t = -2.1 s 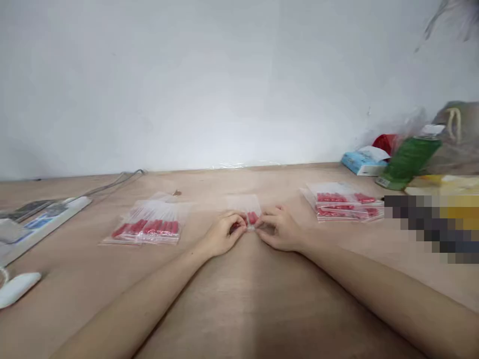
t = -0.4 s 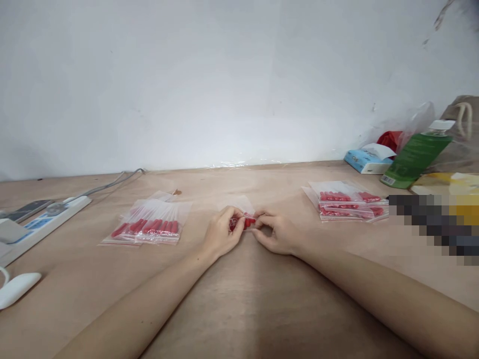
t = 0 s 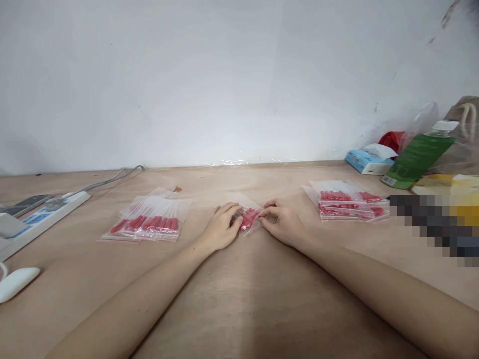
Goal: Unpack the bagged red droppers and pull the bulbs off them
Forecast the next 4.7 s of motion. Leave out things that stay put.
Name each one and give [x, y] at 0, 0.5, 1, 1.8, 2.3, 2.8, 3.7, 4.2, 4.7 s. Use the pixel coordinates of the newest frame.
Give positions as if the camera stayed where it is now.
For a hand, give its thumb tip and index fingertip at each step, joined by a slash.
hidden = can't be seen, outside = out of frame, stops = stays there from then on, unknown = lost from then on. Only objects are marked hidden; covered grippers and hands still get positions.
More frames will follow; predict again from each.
clear zip bag: [244, 213] [245, 223] [245, 222] [247, 223] [247, 218] [239, 211] [247, 218] [246, 223] [248, 223]
pair of red-bulb droppers: hidden [248, 216] [250, 214] [254, 215] [266, 209] [290, 178] [291, 194] [291, 203] [291, 203]
left hand: [241, 217]/[245, 209] [241, 222]/[244, 217] [244, 226]/[250, 212] [245, 227]/[249, 212] [243, 222]/[244, 210] [236, 214]/[233, 211] [243, 224]/[247, 213] [244, 227]/[250, 217] [244, 230]/[251, 216]
right hand: [263, 218]/[259, 217] [263, 218]/[255, 215] [260, 218]/[253, 216] [261, 219]/[253, 217] [270, 211]/[267, 207] [292, 183]/[286, 179] [275, 210]/[271, 212] [261, 226]/[255, 220] [263, 227]/[256, 225]

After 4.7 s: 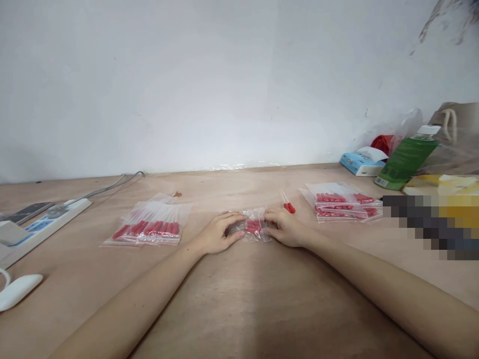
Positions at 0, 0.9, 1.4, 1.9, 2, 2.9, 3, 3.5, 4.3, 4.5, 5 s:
clear zip bag: [248, 225] [247, 224] [247, 221] [246, 218] [246, 218] [246, 219] [246, 219] [244, 221] [235, 214] [229, 215] [219, 216]
pair of red-bulb droppers: [252, 225] [266, 217] [286, 190] [301, 200] [300, 202] [294, 203] stops
red-bulb dropper: hidden [250, 227] [250, 225] [249, 222] [249, 222] [249, 223] [249, 223] [248, 226] [299, 186] [304, 196] [304, 199]
left hand: [244, 232]/[251, 218] [244, 233]/[249, 215] [244, 230]/[246, 215] [243, 227]/[243, 213] [242, 227]/[243, 213] [243, 227]/[244, 214] [243, 228]/[243, 213] [244, 229]/[248, 216] [238, 222]/[237, 205] [245, 237]/[251, 219] [244, 229]/[240, 212]
right hand: [262, 229]/[255, 227] [269, 216]/[266, 209] [292, 184]/[294, 185] [297, 205]/[298, 203] [296, 206]/[297, 204] [300, 208]/[296, 208] [301, 205]/[298, 205] [257, 225]/[258, 228] [305, 192]/[305, 190] [307, 198]/[308, 197] [303, 203]/[307, 205]

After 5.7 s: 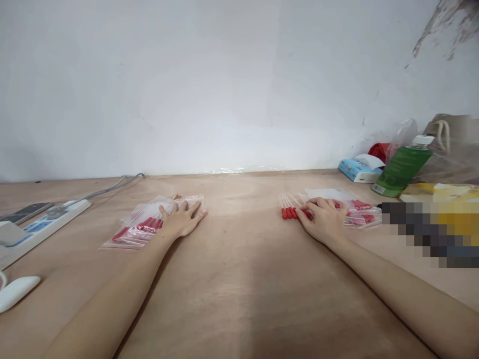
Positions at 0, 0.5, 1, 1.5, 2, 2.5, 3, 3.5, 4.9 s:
clear zip bag: [185, 209] [202, 210] [201, 208] [200, 205] [189, 212] [183, 221] stops
clear zip bag: [158, 221] [179, 216] [213, 206] [246, 233] [253, 233] [248, 227] [244, 222] [245, 220] [249, 227]
right hand: [301, 209]/[304, 211] [300, 209]/[303, 211] [281, 225]/[280, 223] [266, 258]/[251, 237] [265, 247]/[259, 232] [266, 245]/[255, 222] [262, 231]/[265, 234] [262, 232]/[256, 235] [261, 235]/[263, 244]

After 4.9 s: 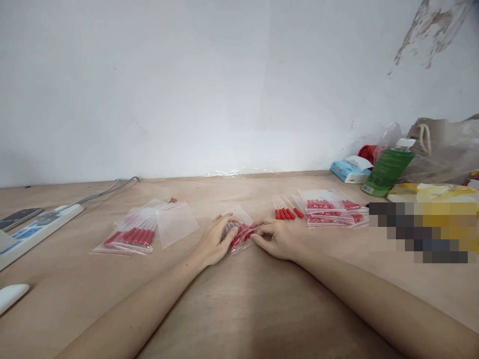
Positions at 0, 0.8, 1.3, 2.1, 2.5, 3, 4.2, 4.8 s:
clear zip bag: [238, 228] [241, 242] [239, 239] stops
bunch of red-bulb droppers: hidden [246, 235] [245, 234] [260, 221] [296, 182] [283, 209] [289, 209] [289, 209]
pair of red-bulb droppers: hidden [246, 248] [245, 247] [240, 244] [239, 244] [240, 244] [240, 240] [243, 238]
left hand: [236, 228]/[240, 223] [235, 250]/[238, 235] [235, 250]/[237, 234] [231, 248]/[231, 229] [230, 248]/[232, 231] [231, 249]/[233, 232] [231, 242]/[236, 227] [232, 247]/[236, 226]
right hand: [255, 237]/[257, 245] [260, 236]/[250, 231] [252, 239]/[249, 238] [263, 217]/[264, 214] [303, 184]/[297, 180] [290, 211]/[281, 210] [255, 237]/[251, 242] [253, 243]/[252, 238]

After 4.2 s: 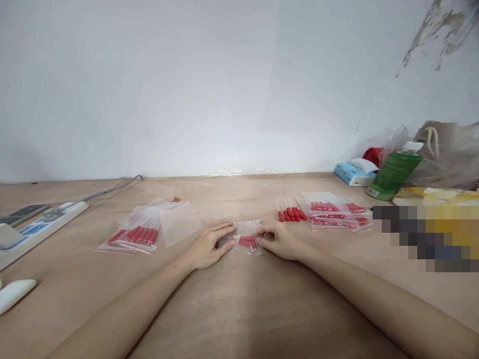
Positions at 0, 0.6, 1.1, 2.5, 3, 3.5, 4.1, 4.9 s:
clear zip bag: [239, 237] [240, 237] [241, 238] [221, 239] [190, 216] [183, 223] stops
clear zip bag: [145, 228] [145, 228] [145, 228] [145, 228] [145, 228] [146, 229] [177, 230] [238, 232]
pair of red-bulb droppers: [244, 241] [247, 239] [253, 239] [284, 209] stops
left hand: [235, 242]/[240, 228] [235, 248]/[240, 226] [236, 251]/[243, 226] [217, 225]/[212, 219] [189, 212]/[181, 204] [158, 214]/[142, 210] unknown
right hand: [259, 238]/[254, 243] [257, 244]/[256, 240] [264, 246]/[259, 240] [278, 215]/[278, 211] [272, 223]/[271, 224] [272, 224]/[271, 224] [272, 224]/[270, 225] [258, 239]/[254, 240]

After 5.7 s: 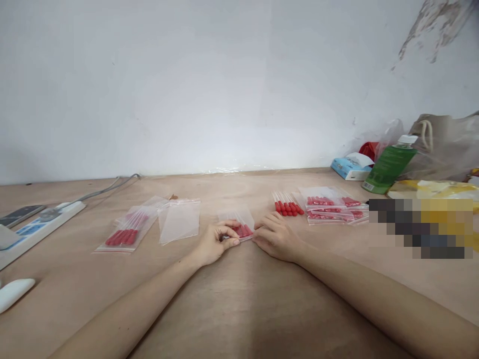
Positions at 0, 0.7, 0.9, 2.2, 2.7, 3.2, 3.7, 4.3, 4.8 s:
clear zip bag: [237, 225] [236, 224] [237, 224] [235, 225] [240, 227] [241, 237] stops
red-bulb dropper: hidden hidden hidden hidden hidden [246, 227] [247, 227] [250, 229] [258, 218]
left hand: [241, 241]/[241, 242] [242, 242]/[241, 243] [243, 244]/[242, 245] [238, 228]/[240, 233] [234, 235]/[240, 218] [238, 245]/[244, 239] [238, 243]/[240, 242] stops
right hand: [256, 234]/[256, 238] [257, 238]/[257, 237] [254, 241]/[257, 238] [249, 241]/[245, 245] [261, 232]/[260, 236] [262, 229]/[253, 224] [257, 232]/[248, 228] [253, 236]/[249, 235] [258, 222]/[261, 217]

